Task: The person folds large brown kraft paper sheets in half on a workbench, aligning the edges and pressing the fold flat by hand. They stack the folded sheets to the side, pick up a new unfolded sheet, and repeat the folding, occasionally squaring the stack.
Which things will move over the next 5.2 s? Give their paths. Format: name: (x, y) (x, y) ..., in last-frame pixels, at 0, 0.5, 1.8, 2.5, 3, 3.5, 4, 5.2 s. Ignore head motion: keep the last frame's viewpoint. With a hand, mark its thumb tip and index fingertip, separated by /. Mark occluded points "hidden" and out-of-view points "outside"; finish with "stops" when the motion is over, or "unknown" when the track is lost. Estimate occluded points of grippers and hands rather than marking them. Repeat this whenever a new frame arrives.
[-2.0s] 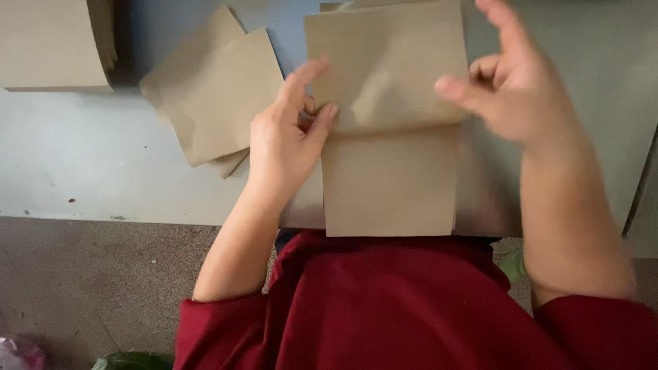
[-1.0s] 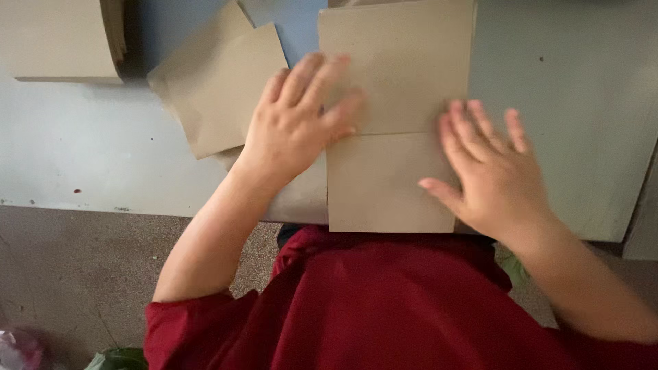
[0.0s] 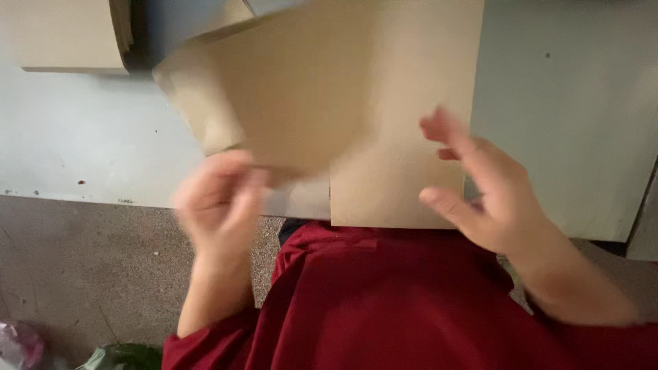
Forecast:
brown kraft paper sheet: (293, 87) (382, 171) (230, 85) stops
brown kraft paper sheet: hidden (452, 153) (418, 114) (411, 71) (405, 74) (404, 75) hidden hidden
brown kraft paper sheet: (405, 113) (405, 113) (405, 113) (396, 162) (399, 161) (395, 155) (393, 74) (442, 112)
left hand: (252, 170)/(250, 161) (333, 138)/(378, 116) (228, 135)/(180, 101) (367, 236)/(373, 210) (370, 228)/(360, 217) (350, 200)/(367, 131) (322, 167)/(355, 144) (359, 128)/(363, 99)
right hand: (427, 198)/(434, 137) (453, 202)/(446, 165) (454, 64)/(461, 39) (418, 146)/(416, 102) (423, 160)/(417, 126) (444, 177)/(421, 140) (430, 153)/(424, 125) (467, 132)/outside

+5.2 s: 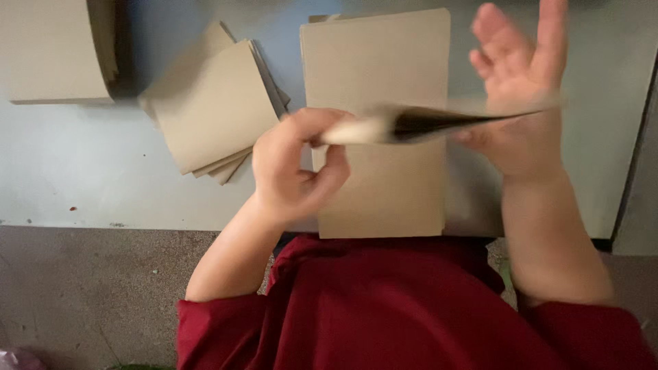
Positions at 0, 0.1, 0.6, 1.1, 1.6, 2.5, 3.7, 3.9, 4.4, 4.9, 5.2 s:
brown kraft paper sheet: (422, 121) (440, 96) (413, 158) (402, 175) (397, 170) (360, 111) (209, 104) stops
left hand: (345, 139)/(345, 112) (350, 145)/(335, 108) (378, 175)/(395, 142) (404, 221)/(405, 201) (293, 201)/(306, 206) (315, 186)/(300, 159) (147, 145)/(55, 113) (133, 147)/(44, 115) (60, 13)/outside (156, 125)/(94, 116) (289, 214)/(244, 205)
right hand: (448, 139)/(547, 2) (455, 128)/(505, 23) (436, 149)/(457, 121) (381, 223)/(419, 202) (482, 103)/(502, 107) (379, 181)/(379, 154) (654, 186)/(655, 157) unknown

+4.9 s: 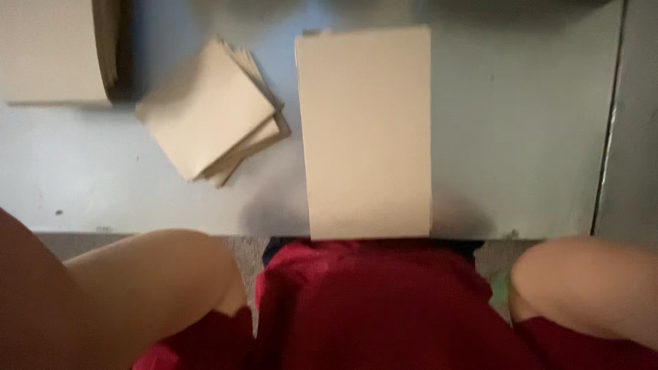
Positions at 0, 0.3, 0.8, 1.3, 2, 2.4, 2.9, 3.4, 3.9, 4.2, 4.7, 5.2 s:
brown kraft paper sheet: (366, 134) (366, 134) (372, 131) (371, 129) (371, 131) (370, 131) (370, 85) (368, 88) (368, 86) (277, 89) (215, 106) (215, 106)
left hand: (152, 123)/(91, 112) (280, 207)/(236, 195) (353, 250)/(349, 226) (347, 249)/(345, 239) (335, 244)/(335, 229) (303, 202)/(335, 181) (325, 113)/(304, 67) (342, 136)/(320, 99) (335, 143)/(351, 120) (237, 127)/(241, 108) (349, 246)/(345, 231) (341, 239)/(339, 232)
right hand: (626, 222)/(637, 193) (490, 229)/(504, 190) (397, 243)/(392, 216) (405, 239)/(394, 216) (406, 247)/(386, 210) (412, 231)/(389, 207) (427, 113)/(455, 64) (377, 165)/(375, 135) (405, 218)/(412, 180) (389, 239)/(382, 204) (405, 238)/(394, 210) (410, 234)/(399, 216)

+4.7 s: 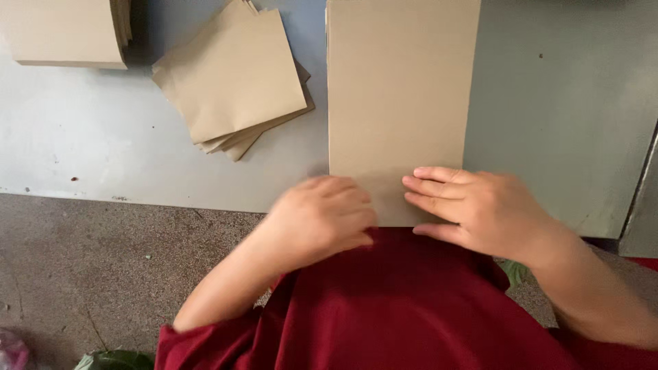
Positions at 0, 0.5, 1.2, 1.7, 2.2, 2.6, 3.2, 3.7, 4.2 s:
brown kraft paper sheet: (401, 108) (397, 113) (395, 114) (396, 114) (396, 111) (392, 98) (397, 112) stops
left hand: (363, 230)/(360, 215) (355, 222)/(353, 215) (345, 226)/(351, 214) (372, 226)/(380, 208) (386, 211)/(360, 186) (380, 171)/(354, 169) (363, 227)/(357, 197) (360, 232)/(357, 193) (359, 210)/(359, 199)
right hand: (420, 225)/(411, 197) (426, 221)/(415, 203) (426, 225)/(408, 204) (407, 211)/(405, 196) (408, 209)/(454, 201) (419, 187)/(440, 187) (409, 234)/(406, 202) (417, 235)/(416, 206) (428, 225)/(409, 201)

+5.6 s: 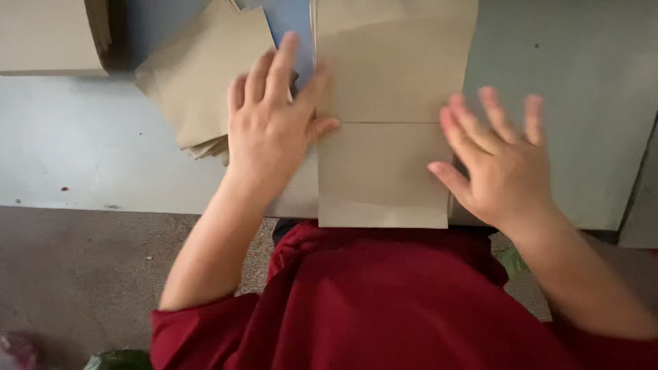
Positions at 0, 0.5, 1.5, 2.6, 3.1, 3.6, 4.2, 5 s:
brown kraft paper sheet: (393, 60) (283, 70) (235, 96) stops
brown kraft paper sheet: hidden (394, 115) (390, 112) (389, 113) (386, 111) (394, 97) (390, 55) (386, 55)
left hand: (332, 125)/(328, 65) (244, 119)/(236, 100) (349, 230)/(344, 201) (364, 215)/(354, 200) (360, 209)/(352, 196) (334, 113)/(308, 95) (353, 90)/(334, 56) (346, 118)/(355, 97)
right hand: (427, 164)/(447, 110) (411, 226)/(404, 198) (421, 227)/(410, 206) (416, 213)/(420, 203) (411, 213)/(412, 196) (442, 136)/(466, 88) (443, 74)/(482, 12) (397, 232)/(401, 199)

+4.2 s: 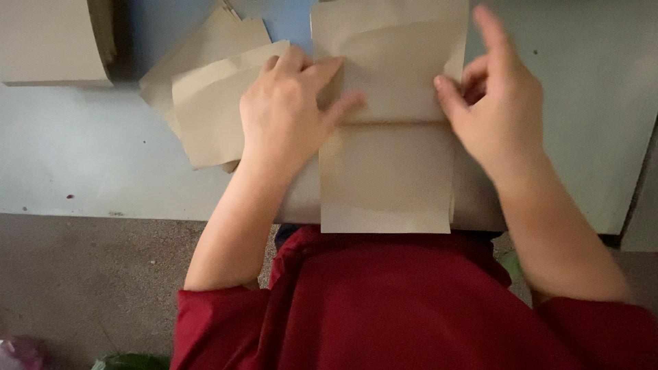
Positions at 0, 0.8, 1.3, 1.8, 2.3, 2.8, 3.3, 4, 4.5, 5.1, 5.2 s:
brown kraft paper sheet: (389, 62) (385, 62) (227, 97) (220, 101) (220, 101) (220, 101) (220, 101) (220, 101) hidden hidden hidden
brown kraft paper sheet: hidden hidden (389, 115) (386, 117) (387, 119) (396, 73) (387, 62) (386, 61) (234, 93) (242, 98) (242, 98)
left hand: (353, 96)/(333, 63) (346, 123)/(355, 103) (264, 161)/(251, 149) (354, 237)/(352, 209) (331, 218)/(344, 204) (333, 115)/(309, 76) (354, 109)/(328, 56) (337, 118)/(349, 99) (215, 164)/(217, 142) (363, 237)/(365, 205) (359, 233)/(361, 208)
right hand: (442, 79)/(480, 18) (398, 237)/(402, 203) (409, 232)/(397, 197) (419, 227)/(397, 200) (410, 238)/(405, 197) (457, 119)/(474, 74) (444, 84)/(456, 62) (403, 240)/(404, 193) (411, 226)/(399, 196) (420, 229)/(405, 200) (422, 233)/(404, 200)

